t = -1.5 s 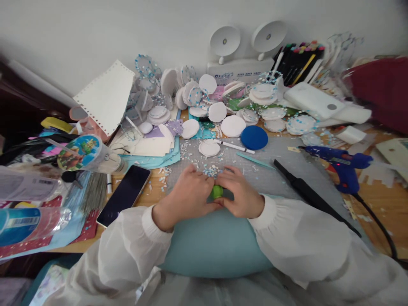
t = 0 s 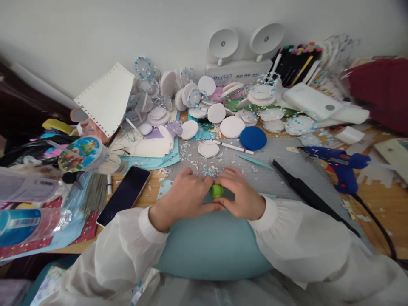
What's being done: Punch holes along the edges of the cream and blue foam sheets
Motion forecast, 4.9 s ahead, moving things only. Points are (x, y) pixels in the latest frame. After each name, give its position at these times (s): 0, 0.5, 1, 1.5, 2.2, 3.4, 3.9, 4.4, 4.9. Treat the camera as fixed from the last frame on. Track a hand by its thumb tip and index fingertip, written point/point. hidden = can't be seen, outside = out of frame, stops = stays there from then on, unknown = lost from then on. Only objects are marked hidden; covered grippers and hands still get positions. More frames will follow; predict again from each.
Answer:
light blue foam sheet: (211, 241) (209, 241) (206, 240) (205, 241) (201, 242) (195, 241) (196, 242) (193, 242) (188, 241)
left hand: (224, 208)/(206, 189) (219, 220)/(202, 190) (211, 217)/(197, 187) (224, 212)/(210, 195) (217, 221)/(202, 191) (218, 220)/(199, 191) (226, 213)/(208, 195) (222, 219)/(203, 194) (219, 222)/(202, 193)
right hand: (214, 198)/(215, 193) (209, 204)/(212, 193) (212, 205)/(213, 195) (218, 202)/(216, 196) (211, 208)/(210, 193) (211, 207)/(211, 195) (217, 202)/(217, 197) (210, 208)/(210, 197) (212, 208)/(213, 199)

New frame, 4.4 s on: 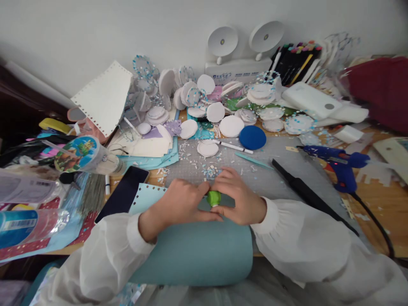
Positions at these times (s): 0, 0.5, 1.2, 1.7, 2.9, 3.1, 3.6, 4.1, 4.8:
small green craft punch: (214, 198) (217, 197) (215, 196) (217, 197) (218, 191) (216, 191) (225, 166) (225, 165) (234, 155)
light blue foam sheet: (193, 242) (188, 241) (187, 242) (185, 242) (187, 239) (188, 237) (188, 227) stops
left hand: (222, 219)/(203, 194) (219, 222)/(202, 192) (221, 220)/(203, 191) (223, 217)/(205, 193) (227, 219)/(212, 171) (227, 216)/(213, 171) (212, 187)/(209, 170) (210, 180)/(211, 167) (201, 166)/(201, 170)
right hand: (210, 208)/(210, 197) (212, 208)/(213, 199) (211, 207)/(211, 194) (214, 205)/(213, 196) (213, 201)/(211, 190) (213, 201)/(211, 190) (228, 166)/(217, 163) (231, 160)/(213, 162) (240, 151)/(224, 153)

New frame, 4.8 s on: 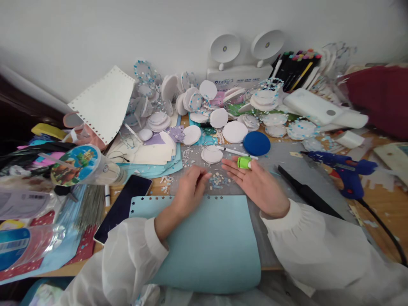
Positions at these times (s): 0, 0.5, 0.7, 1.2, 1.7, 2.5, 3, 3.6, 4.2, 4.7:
small green craft punch: (244, 163) (244, 162) (244, 163) (248, 164) (237, 190) (230, 196) (231, 196) (230, 197) stops
left hand: (208, 175)/(208, 179) (210, 178)/(213, 177) (210, 176)/(208, 179) (222, 204)/(217, 199) (220, 199)/(221, 201) (219, 198)/(218, 200) (218, 197)/(217, 202) (219, 198)/(216, 203) (219, 199)/(214, 199) (241, 222)/(220, 197)
right hand: (250, 159)/(233, 161) (251, 159)/(239, 160) (250, 160)/(238, 161) (253, 163)/(240, 161) (234, 203)/(229, 190) (228, 211)/(222, 193) (229, 208)/(222, 192) (225, 208)/(224, 198) stops

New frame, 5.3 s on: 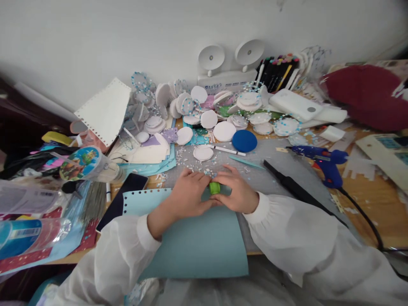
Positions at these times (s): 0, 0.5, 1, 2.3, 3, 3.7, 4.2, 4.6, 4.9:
small green craft punch: (215, 188) (218, 185) (223, 189) (221, 169) (221, 170) (224, 169) (219, 184) (218, 184) (216, 187)
light blue foam sheet: (187, 232) (186, 229) (185, 233) (178, 223) stops
left hand: (222, 202)/(209, 188) (223, 206)/(211, 184) (215, 199)/(210, 189) (211, 195)/(208, 197) (209, 191)/(216, 175) (208, 190)/(208, 172) (205, 190)/(209, 190) stops
right hand: (211, 194)/(211, 188) (212, 196)/(213, 182) (221, 200)/(215, 184) (222, 167)/(214, 169) (226, 165)/(213, 167) (228, 167)/(214, 164) (218, 192)/(212, 177) (218, 194)/(210, 177) (216, 195)/(208, 179)

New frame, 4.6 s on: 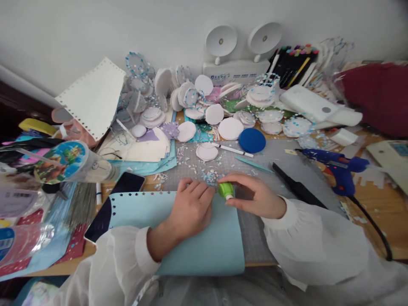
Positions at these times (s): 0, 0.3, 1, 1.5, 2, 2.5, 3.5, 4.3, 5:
left hand: (209, 196)/(214, 194) (208, 197)/(214, 194) (209, 198)/(216, 194) (209, 198)/(215, 193) (212, 199)/(215, 195) (234, 212)/(216, 196) (237, 217)/(220, 192) (232, 210)/(220, 196) (236, 218)/(219, 194)
right hand: (226, 202)/(218, 182) (225, 203)/(216, 184) (224, 207)/(217, 185) (223, 206)/(217, 186) (222, 203)/(220, 190) (224, 204)/(220, 193) (224, 208)/(221, 194) (223, 203)/(222, 196) (226, 205)/(223, 188)

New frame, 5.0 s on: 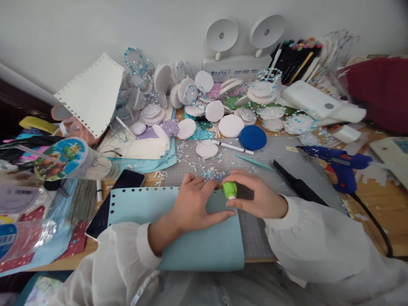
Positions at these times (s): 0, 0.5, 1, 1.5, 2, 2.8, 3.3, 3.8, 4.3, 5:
small green craft punch: (230, 190) (232, 190) (233, 191) (230, 191) (229, 189) (237, 168) (235, 170) (238, 170) (241, 168) (240, 163)
light blue foam sheet: (178, 231) (178, 231) (178, 234) (178, 235) (177, 238) (186, 274) (199, 282) outside outside (224, 238)
left hand: (236, 215)/(219, 191) (237, 215)/(219, 192) (242, 215)/(225, 189) (238, 205)/(228, 191) (235, 206)/(222, 189) (231, 241)/(237, 238) (204, 205)/(205, 197) unknown
right hand: (225, 202)/(222, 186) (228, 197)/(226, 189) (230, 199)/(227, 191) (228, 197)/(225, 191) (226, 198)/(223, 188) (243, 166)/(229, 167) (238, 175)/(228, 164) (240, 172)/(226, 165) (248, 170)/(235, 165) (250, 159)/(235, 160)

